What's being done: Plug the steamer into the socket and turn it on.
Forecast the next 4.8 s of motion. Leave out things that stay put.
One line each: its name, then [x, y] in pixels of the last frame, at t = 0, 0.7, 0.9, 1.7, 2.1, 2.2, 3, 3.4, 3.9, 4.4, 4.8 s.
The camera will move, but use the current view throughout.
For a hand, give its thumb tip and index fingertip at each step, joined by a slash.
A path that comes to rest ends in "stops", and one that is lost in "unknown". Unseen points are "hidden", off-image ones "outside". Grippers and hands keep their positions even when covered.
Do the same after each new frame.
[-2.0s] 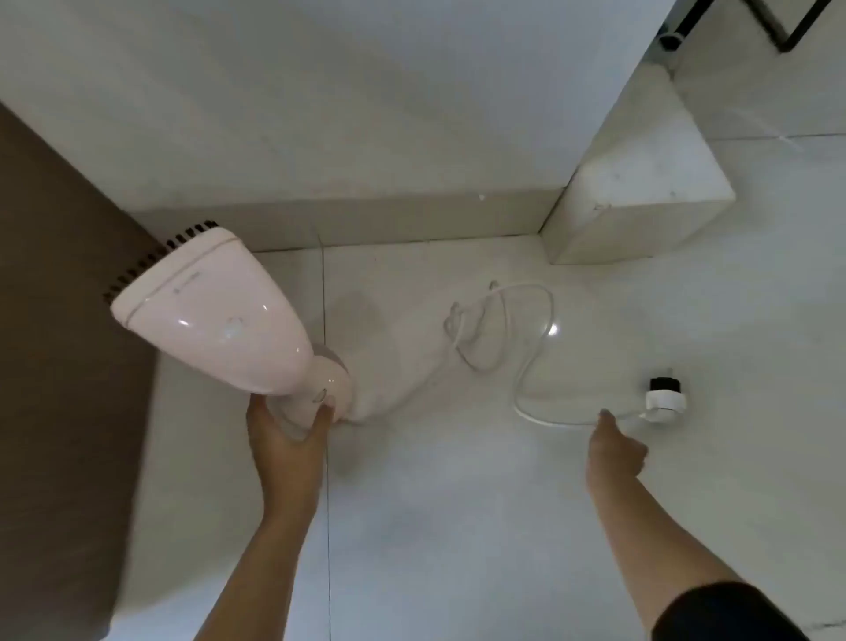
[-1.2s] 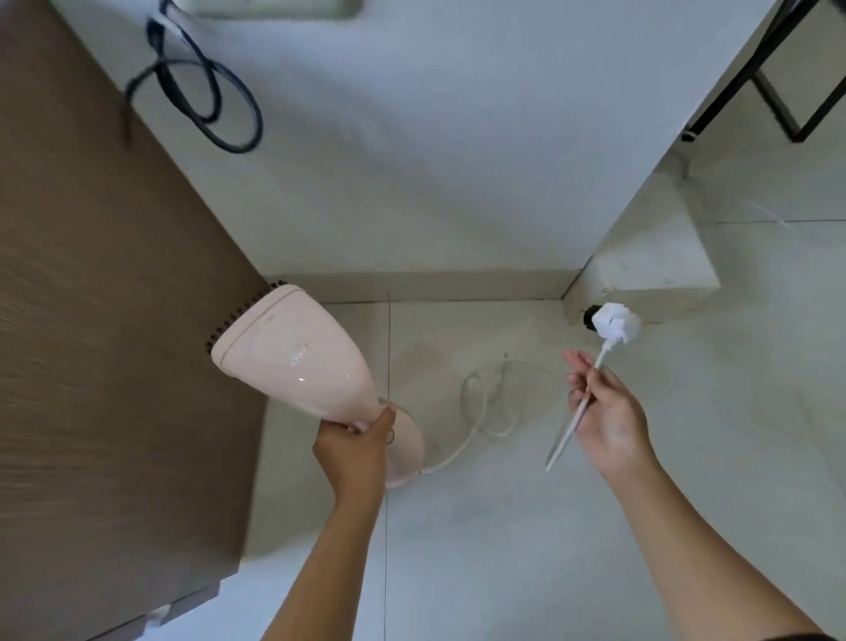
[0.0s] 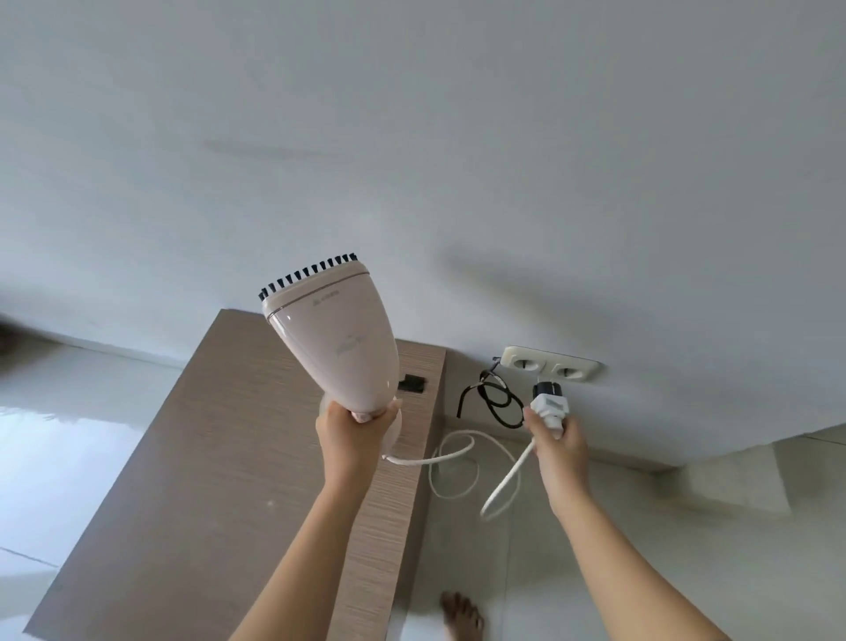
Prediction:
pink handheld garment steamer: [346, 357] [318, 356] [321, 352] [334, 386] [334, 386] [334, 386] [334, 386] [334, 386] [334, 386] [334, 386] [320, 346]
white power plug with cord: [549, 403] [522, 419] [532, 423] [525, 393] [527, 381] [527, 380] [528, 378] [531, 377] [533, 373] [522, 369] [519, 379]
left hand: [396, 402]/[373, 402] [368, 393]/[351, 382] [362, 406]/[341, 377] [435, 366]/[423, 340] [438, 371]/[425, 343] [438, 371]/[425, 343] [437, 373]/[424, 344] [438, 372]/[425, 346] [437, 371]/[424, 344] [429, 429]/[436, 408] [371, 443]/[325, 385]
right hand: [526, 408]/[533, 416] [496, 416]/[510, 420] [503, 420]/[517, 427] [511, 392]/[523, 387] [511, 378]/[530, 375] [510, 377]/[529, 373] [510, 370]/[538, 368] [510, 367]/[535, 369] [513, 366]/[538, 366] [484, 381]/[503, 358] [334, 415]/[341, 381]

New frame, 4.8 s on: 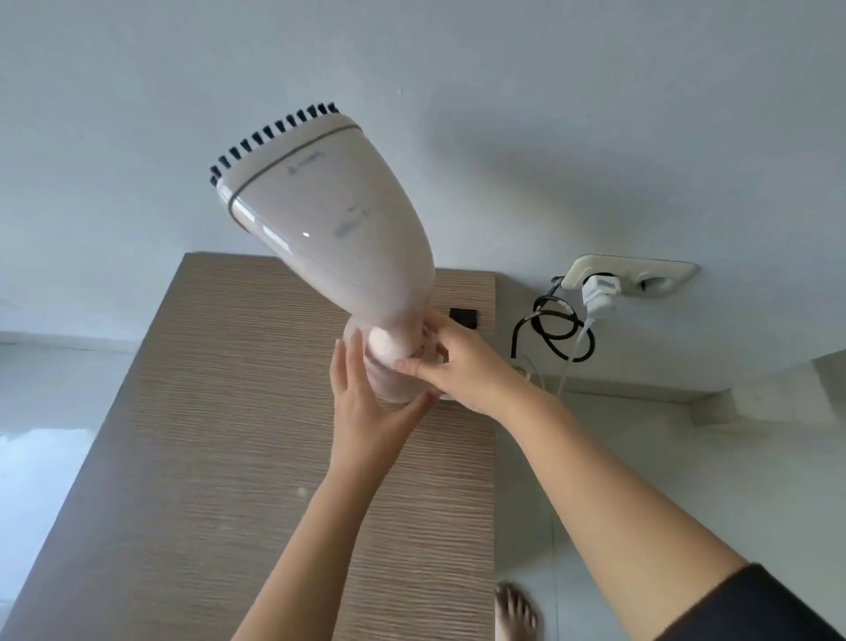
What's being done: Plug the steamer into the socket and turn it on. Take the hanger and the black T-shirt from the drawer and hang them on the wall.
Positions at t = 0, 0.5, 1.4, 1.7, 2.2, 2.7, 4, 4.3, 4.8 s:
pink handheld garment steamer: [357, 258] [364, 312] [369, 352] [368, 355] [366, 362] [358, 406] hidden hidden hidden
left hand: [441, 391]/[360, 323] [418, 448]/[369, 367] [420, 494]/[378, 394] [418, 490]/[374, 392] [415, 485]/[370, 390] outside/[236, 611] outside outside outside
right hand: [387, 358]/[386, 312] [369, 429]/[395, 378] [392, 471]/[402, 405] [394, 470]/[403, 406] [395, 469]/[407, 405] outside outside outside outside

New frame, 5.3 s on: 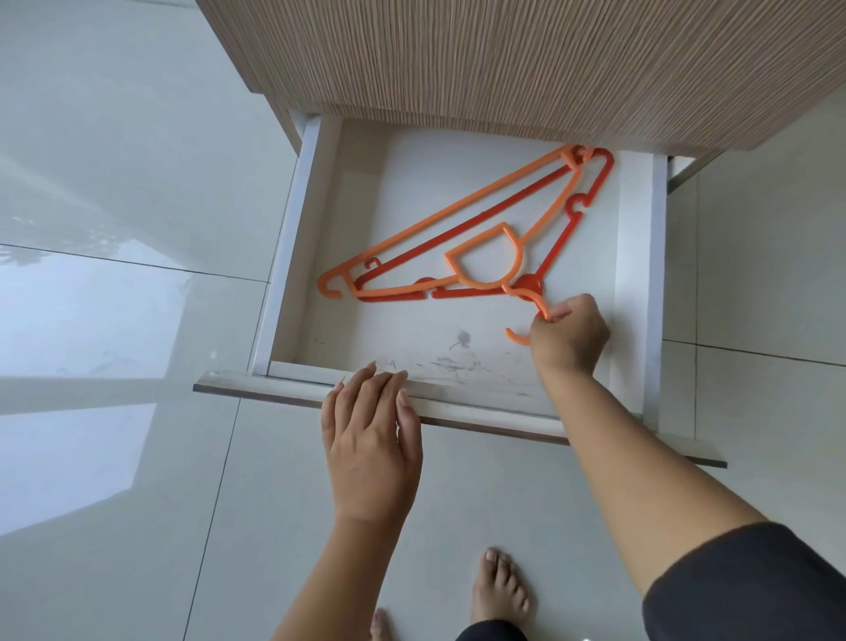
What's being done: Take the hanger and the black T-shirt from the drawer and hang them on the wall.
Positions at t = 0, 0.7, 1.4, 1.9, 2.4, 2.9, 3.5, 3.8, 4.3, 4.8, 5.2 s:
wooden drawer with white interior: [456, 412] [455, 408] [445, 407] [446, 408] [448, 408] [443, 401] [471, 239] [478, 180] [487, 134] [517, 31] [517, 31]
wooden drawer with white interior: [502, 66] [502, 66] [502, 66] [502, 66] [502, 66] [502, 66] [502, 66] [502, 66] [502, 66] [525, 11] [527, 5]
orange plastic hanger: [469, 244] [489, 271] [739, 401] [751, 414] [700, 486] [626, 450] [613, 301] [620, 247] [615, 204] [664, 111] [669, 113]
left hand: [392, 390]/[397, 375] [393, 386]/[360, 366] [382, 394]/[275, 404] [381, 398]/[271, 405] [383, 398]/[273, 403] [383, 383]/[275, 383] [412, 222]/[315, 228] [416, 170]/[323, 176] [413, 138]/[380, 104] outside/[393, 21] outside
right hand: [553, 317]/[554, 308] [546, 293]/[522, 314] [723, 451]/[712, 460] [706, 484]/[734, 484] [602, 436]/[608, 457] [581, 422]/[577, 416] [574, 249]/[578, 248] [570, 194]/[579, 187] [572, 152]/[584, 138] outside outside

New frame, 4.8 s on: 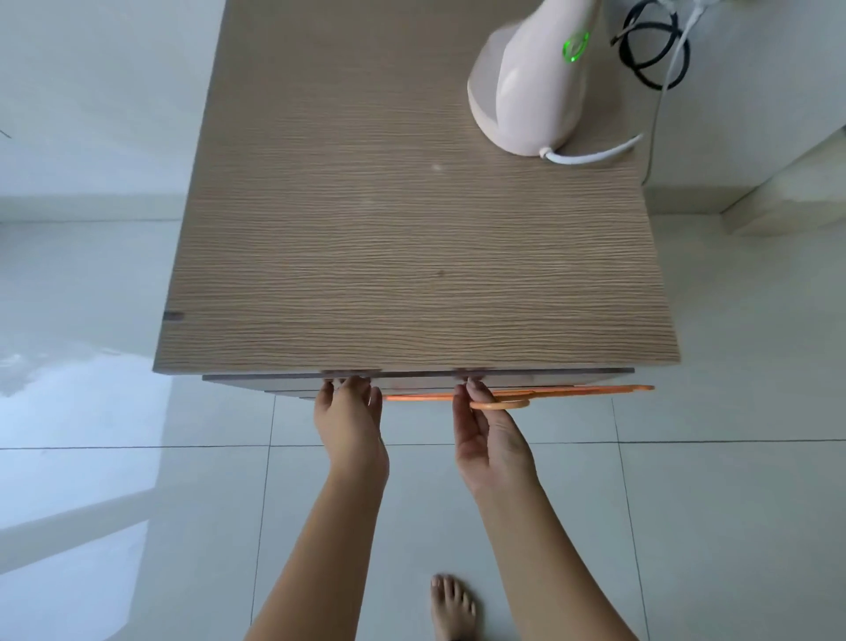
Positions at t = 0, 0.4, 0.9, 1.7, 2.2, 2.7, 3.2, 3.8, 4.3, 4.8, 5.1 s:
wooden drawer with white interior: [419, 379] [419, 379] [420, 422] [422, 603] stops
orange plastic hanger: [516, 394] [516, 397] [519, 453] [506, 623] [494, 614] outside hidden hidden hidden hidden hidden
black Singapore print T-shirt: hidden hidden [434, 368] [434, 368] [437, 394] [439, 392] [410, 399] [137, 228] hidden hidden hidden
left hand: [365, 381]/[345, 371] [362, 375]/[358, 363] [358, 420]/[352, 430] [348, 533]/[352, 537] [331, 476]/[291, 475] [346, 493]/[337, 485] unknown
right hand: [462, 384]/[464, 382] [462, 370]/[471, 375] [465, 414]/[472, 421] [468, 600]/[469, 596] [476, 606]/[463, 591] outside unknown

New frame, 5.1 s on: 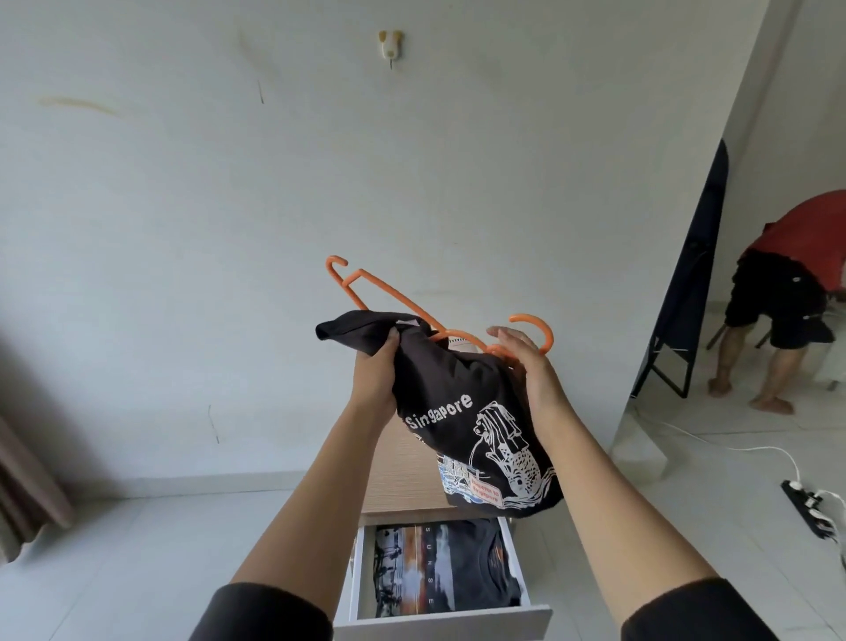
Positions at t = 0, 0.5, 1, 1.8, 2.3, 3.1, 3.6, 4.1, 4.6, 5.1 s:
orange plastic hanger: [447, 337] [448, 346] [471, 379] [502, 399] [528, 424] [498, 418] [522, 438] [452, 392] [374, 382] [362, 405]
black Singapore print T-shirt: [456, 416] [413, 417] [398, 403] [408, 442] [447, 512] [388, 495] [418, 494] [353, 554] [329, 584] [321, 522]
left hand: [399, 329]/[405, 327] [396, 315]/[402, 319] [375, 299]/[387, 298] [357, 350]/[350, 367] [378, 365]/[391, 364] [338, 358]/[331, 365] [366, 363]/[383, 372] [371, 405]/[377, 418] [340, 433]/[361, 443] [246, 342]/[271, 354]
right hand: [493, 334]/[485, 339] [469, 315]/[470, 351] [436, 325]/[438, 316] [482, 329]/[481, 335] [498, 350]/[496, 353] [474, 351]/[476, 356] [515, 383]/[500, 375] [502, 330]/[468, 369] [432, 362]/[439, 400] [409, 402]/[412, 424]

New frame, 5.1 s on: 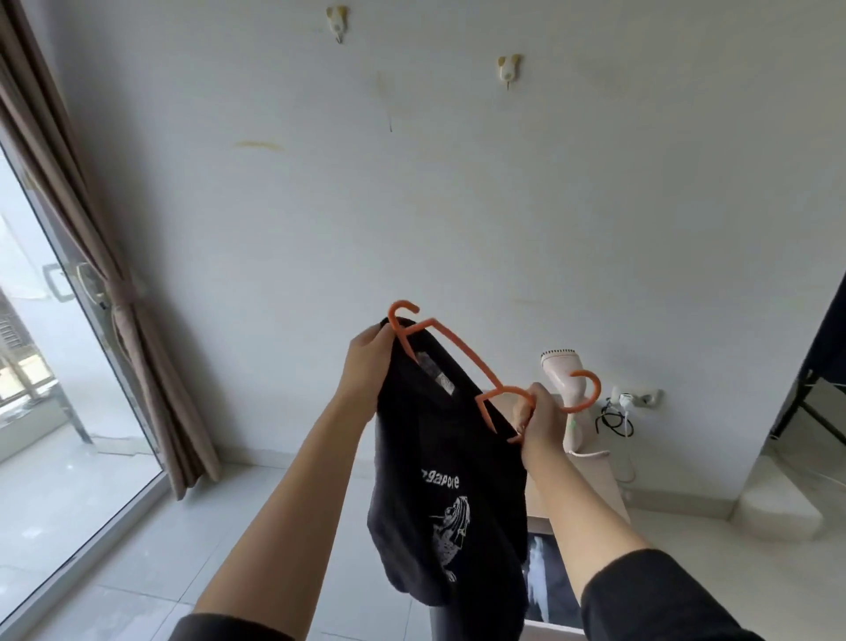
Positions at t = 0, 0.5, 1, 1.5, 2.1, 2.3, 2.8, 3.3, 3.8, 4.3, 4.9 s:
orange plastic hanger: [482, 394] [435, 345] [400, 276] [367, 265] [332, 227] [331, 220] [338, 202] [348, 183] [323, 148] [329, 89] [346, 100]
black Singapore print T-shirt: [447, 489] [414, 423] [397, 332] [370, 308] [324, 282] [321, 278] [337, 267] [342, 257] [324, 221] [342, 166] [352, 168]
left hand: [396, 330]/[414, 341] [323, 332]/[328, 345] [324, 270]/[326, 280] [342, 251]/[347, 256] [305, 221]/[290, 235] [302, 213]/[289, 229] [305, 196]/[297, 214] [280, 195]/[287, 200] [287, 145]/[288, 145] [292, 90]/[292, 91] [323, 119]/[311, 103]
right hand: [526, 396]/[530, 415] [455, 325]/[462, 338] [411, 260]/[417, 267] [371, 246]/[376, 252] [344, 206]/[353, 228] [347, 206]/[360, 222] [348, 191]/[357, 192] [362, 170]/[368, 177] [337, 133]/[341, 137] [340, 70]/[341, 63] [359, 110]/[365, 91]

